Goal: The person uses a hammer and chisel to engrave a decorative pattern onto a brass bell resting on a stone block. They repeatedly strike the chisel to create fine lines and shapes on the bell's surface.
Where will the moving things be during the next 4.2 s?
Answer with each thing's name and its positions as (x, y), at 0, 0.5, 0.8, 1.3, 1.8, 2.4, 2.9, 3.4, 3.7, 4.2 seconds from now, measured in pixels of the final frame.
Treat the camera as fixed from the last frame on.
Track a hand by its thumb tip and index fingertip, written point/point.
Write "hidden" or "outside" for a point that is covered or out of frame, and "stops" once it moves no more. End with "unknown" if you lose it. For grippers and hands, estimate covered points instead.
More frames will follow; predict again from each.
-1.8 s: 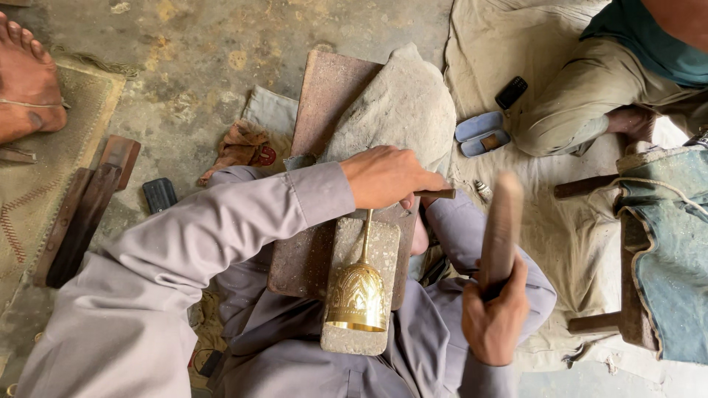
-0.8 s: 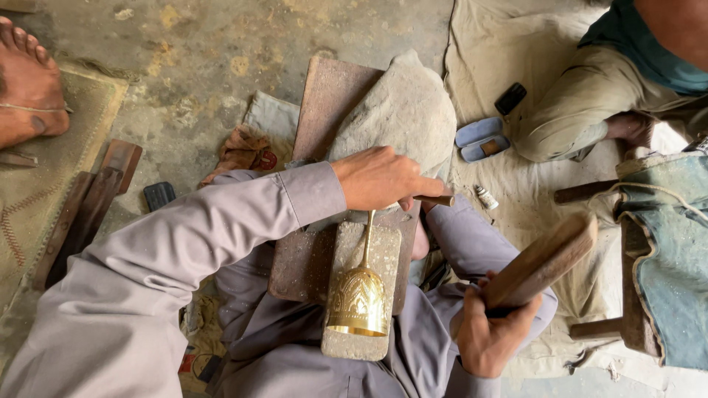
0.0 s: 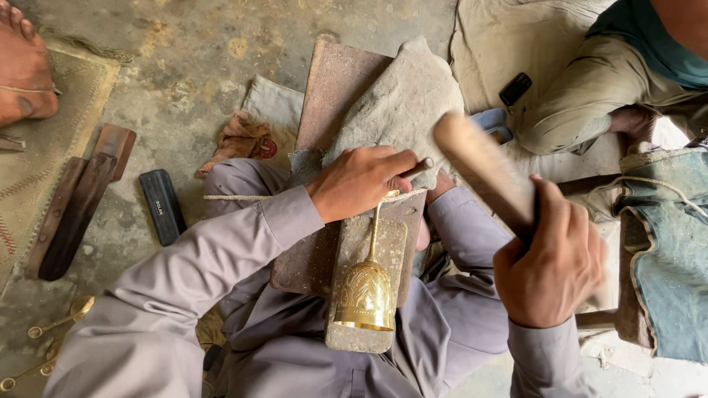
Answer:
wooden mallet stick: (514, 199) (533, 214) (537, 188) (509, 234) (478, 260) (521, 242) (507, 196) (478, 155) (524, 207) (535, 241)
small metal chisel: (413, 171) (396, 158) (398, 154) (436, 191) (419, 199) (427, 189) (387, 165) (375, 161) (388, 165) (425, 195)
left hand: (407, 183)/(414, 166) (406, 177)/(386, 163) (407, 174)/(387, 161) (423, 182)/(447, 187) (406, 184)/(422, 196) (411, 197)/(440, 179) (396, 183)/(386, 168) (390, 178)/(373, 168) (397, 183)/(390, 166) (409, 190)/(424, 188)
right hand: (531, 232)/(546, 180) (535, 202)/(541, 169) (543, 227)/(560, 169) (503, 267)/(523, 230) (472, 286)/(502, 259) (511, 271)/(532, 237) (520, 208)/(522, 159) (509, 181)/(499, 125) (529, 219)/(524, 159) (525, 272)/(542, 229)

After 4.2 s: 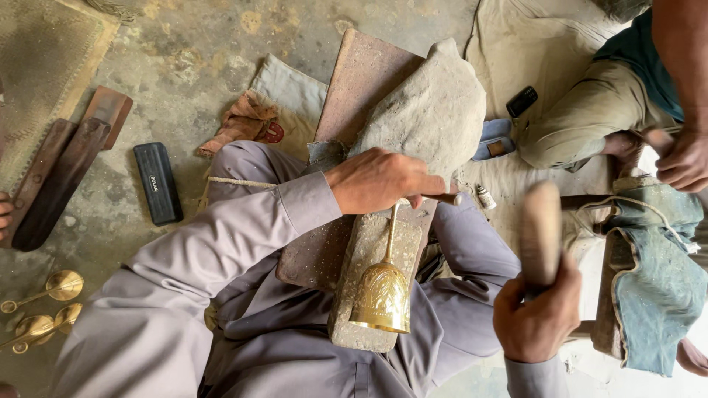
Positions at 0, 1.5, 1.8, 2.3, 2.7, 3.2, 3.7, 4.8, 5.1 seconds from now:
wooden mallet stick: (540, 254) (540, 212) (482, 223) (438, 300) (438, 295) (557, 220) (544, 209) (551, 229) (544, 185)
small metal chisel: (440, 198) (398, 160) (386, 162) (353, 160) (405, 153) (433, 168) (432, 165) (405, 153) (403, 160)
left hand: (425, 191)/(441, 190) (410, 179)/(394, 166) (401, 171)/(393, 163) (368, 178)/(361, 166) (414, 178)/(410, 157) (422, 188)/(441, 156) (418, 185)/(436, 154) (413, 176)/(402, 158) (413, 177)/(403, 161)
right hand: (526, 282)/(550, 244) (531, 185)/(525, 159) (482, 238)/(500, 202) (398, 326)/(420, 296) (401, 325)/(421, 292) (520, 247)/(577, 207) (533, 237)/(561, 195) (557, 252)/(578, 207) (559, 213)/(576, 171)

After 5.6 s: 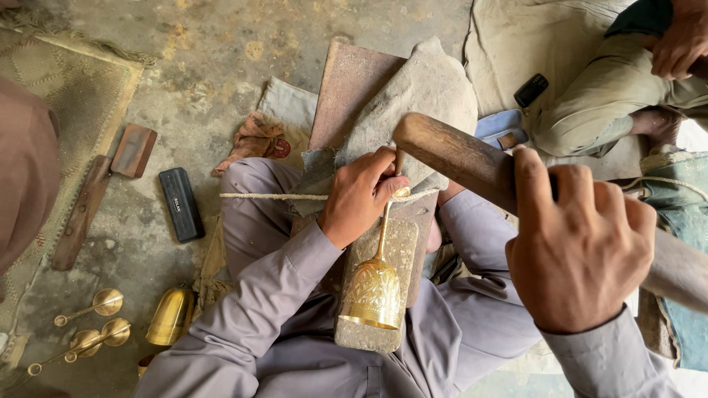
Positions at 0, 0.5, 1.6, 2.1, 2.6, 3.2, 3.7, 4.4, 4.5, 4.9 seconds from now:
wooden mallet stick: (548, 205) (514, 166) (538, 219) (513, 147) (537, 173) (514, 154) (512, 149) (522, 191) (539, 215) (475, 299)
small metal chisel: (398, 161) (402, 155) (402, 166) (390, 157) (401, 158) (399, 157) (404, 160) (407, 165) (405, 171) (368, 153)
left hand: (410, 179)/(397, 157) (409, 177)/(397, 155) (412, 177)/(407, 164) (406, 177)/(391, 164) (409, 179)/(396, 165) (409, 179)/(395, 166) (410, 180)/(397, 169) (409, 183)/(403, 165) (409, 185)/(403, 167) (383, 173)/(375, 164)
right hand: (533, 194)/(531, 151) (542, 191)/(538, 142) (542, 222)/(540, 179) (542, 173)/(537, 125) (543, 176)/(529, 143) (549, 167)/(542, 134) (537, 175)/(537, 138) (541, 202)/(544, 168) (540, 203)/(541, 170) (418, 339)/(461, 291)

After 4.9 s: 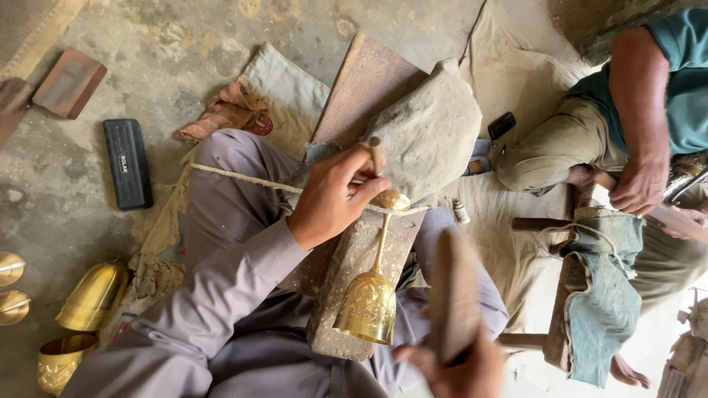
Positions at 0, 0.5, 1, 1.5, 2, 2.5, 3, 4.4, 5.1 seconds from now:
wooden mallet stick: (454, 315) (413, 318) (497, 260) (534, 257) (528, 241) (527, 214) (543, 207) (517, 231) (524, 250)
small metal chisel: (376, 157) (360, 155) (395, 173) (398, 183) (402, 178) (407, 177) stops
left hand: (388, 181)/(381, 170) (373, 180)/(365, 162) (403, 189)/(392, 177) (404, 192)/(398, 177) (407, 190)/(403, 174) (408, 190)/(408, 168) (411, 190)/(411, 167) (411, 192)/(414, 170) (411, 188)/(414, 173)
right hand: (397, 349)/(439, 305) (368, 346)/(381, 314) (451, 297)/(500, 251) (533, 262)/(552, 206) (533, 243)/(541, 199) (529, 243)/(552, 190) (526, 240)/(545, 196) (525, 260)/(543, 215) (531, 260)/(542, 218)

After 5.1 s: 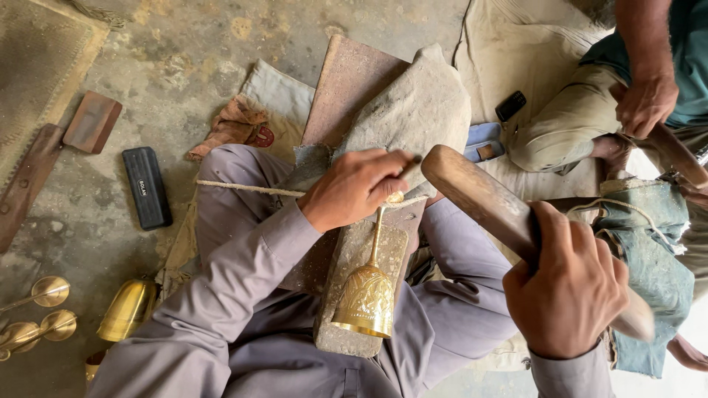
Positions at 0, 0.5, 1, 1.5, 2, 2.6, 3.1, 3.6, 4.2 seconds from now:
wooden mallet stick: (529, 235) (544, 159) (522, 195) (515, 183) (522, 216) (487, 271) (416, 299) (411, 313) (507, 248)
small metal chisel: (407, 169) (395, 161) (395, 166) (400, 165) (402, 170) (387, 165) (395, 176) (392, 169) (404, 171)
engraved brass bell with stem: (366, 291) (366, 291) (366, 291) (366, 291) (366, 291) (366, 291) (364, 288) (354, 283) (354, 283)
left hand: (408, 183)/(410, 168) (401, 182)/(394, 162) (402, 184)/(396, 163) (403, 187)/(399, 163) (402, 192)/(401, 166) (396, 181)/(389, 172) (392, 192)/(392, 167) (387, 186)/(384, 169) (408, 188)/(410, 156)
right hand: (537, 246)/(543, 200) (525, 202)/(549, 150) (533, 206)/(536, 144) (540, 209)/(530, 158) (535, 234)/(529, 177) (497, 301)/(510, 251) (383, 335)/(403, 301) (382, 353)/(386, 315) (476, 280)/(514, 241)

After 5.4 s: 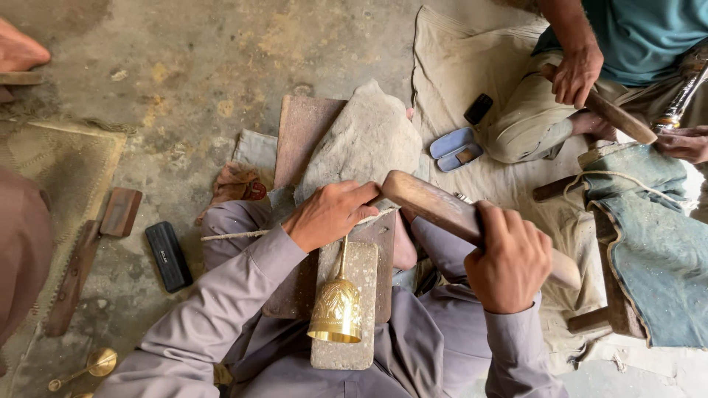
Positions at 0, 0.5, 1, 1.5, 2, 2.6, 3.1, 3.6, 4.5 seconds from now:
wooden mallet stick: (476, 227) (477, 227) (467, 218) (467, 235) (469, 221) (470, 213) (470, 209) (464, 189) (458, 224)
small metal chisel: (376, 199) (375, 196) (376, 194) (376, 197) (358, 188) (358, 189) (361, 187) (363, 188) (366, 191)
left hand: (380, 213)/(379, 190) (378, 208)/(377, 186) (376, 209)/(374, 185) (376, 213)/(375, 191) (367, 204)/(357, 182) (365, 202)/(356, 185) (368, 203)/(358, 183) (368, 203)/(358, 184) (369, 205)/(364, 186)
right hand: (484, 240)/(488, 199) (482, 242)/(483, 206) (470, 251)/(478, 209) (471, 255)/(477, 218) (480, 244)/(483, 203) (466, 216)/(464, 185) (473, 224)/(469, 189) (470, 229)/(469, 189) (461, 242)/(464, 201)

